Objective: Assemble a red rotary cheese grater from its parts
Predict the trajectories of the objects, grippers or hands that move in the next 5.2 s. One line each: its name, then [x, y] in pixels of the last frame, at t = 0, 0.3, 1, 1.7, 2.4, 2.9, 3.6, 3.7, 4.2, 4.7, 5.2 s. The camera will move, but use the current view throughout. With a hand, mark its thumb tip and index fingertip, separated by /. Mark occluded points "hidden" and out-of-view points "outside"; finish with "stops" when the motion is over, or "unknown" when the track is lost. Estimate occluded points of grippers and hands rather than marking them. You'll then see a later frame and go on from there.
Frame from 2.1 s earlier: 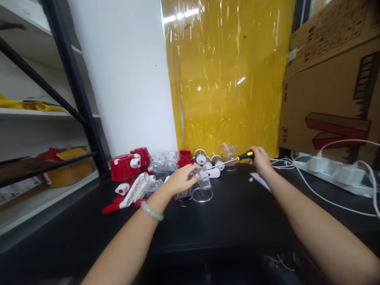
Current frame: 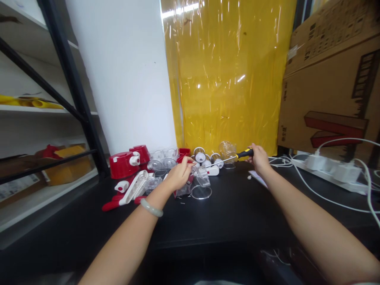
left hand: [191, 165]/[194, 162] [191, 165]/[191, 166] [193, 168]/[193, 179] [199, 174]/[193, 182] stops

